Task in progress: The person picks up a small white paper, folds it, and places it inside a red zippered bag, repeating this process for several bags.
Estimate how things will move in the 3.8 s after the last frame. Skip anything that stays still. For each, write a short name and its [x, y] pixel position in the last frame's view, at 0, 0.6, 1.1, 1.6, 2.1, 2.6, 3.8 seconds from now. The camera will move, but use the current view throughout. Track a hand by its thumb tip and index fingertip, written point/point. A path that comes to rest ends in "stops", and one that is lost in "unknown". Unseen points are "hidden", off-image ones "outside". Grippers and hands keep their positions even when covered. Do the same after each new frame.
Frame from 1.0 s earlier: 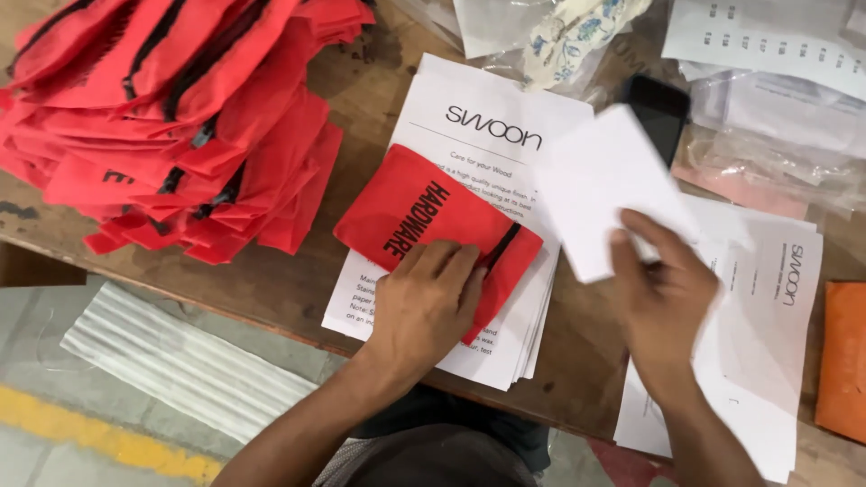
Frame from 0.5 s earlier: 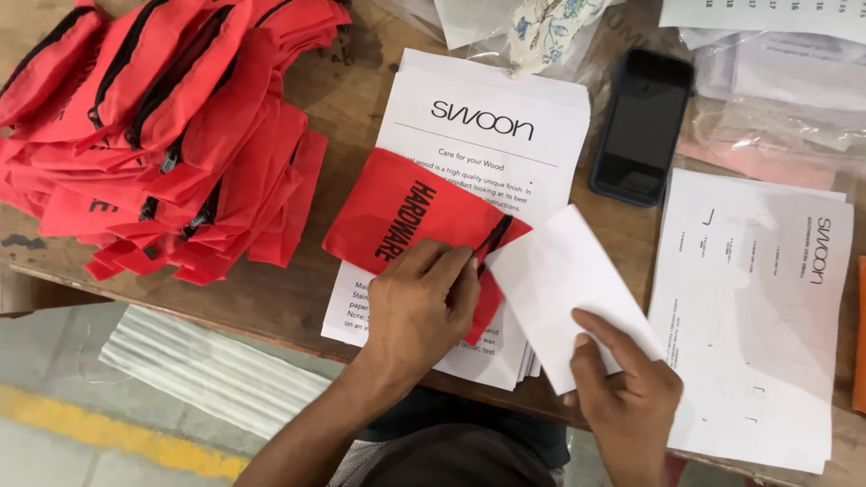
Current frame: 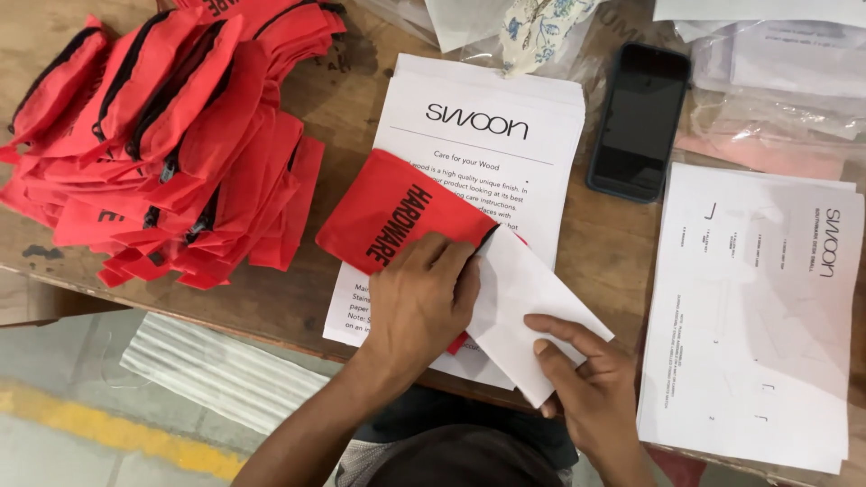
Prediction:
red zippered HARDWARE pouch: [409, 233] [416, 231] [437, 205] [433, 222] [453, 242] [471, 261] hidden
folded white paper: [530, 311] [525, 317] [519, 306] [507, 302] [517, 317] hidden hidden
left hand: [472, 263]/[465, 253] [490, 253]/[493, 234] [463, 279]/[474, 255] [472, 300]/[487, 277] [485, 327]/[503, 301] [474, 340]/[493, 306] [458, 404]/[461, 337]
right hand: [540, 347]/[526, 327] [531, 335]/[529, 312] [534, 319]/[535, 289] [530, 331]/[532, 301] [520, 326]/[514, 313] [542, 287]/[582, 228] [507, 338]/[498, 283]

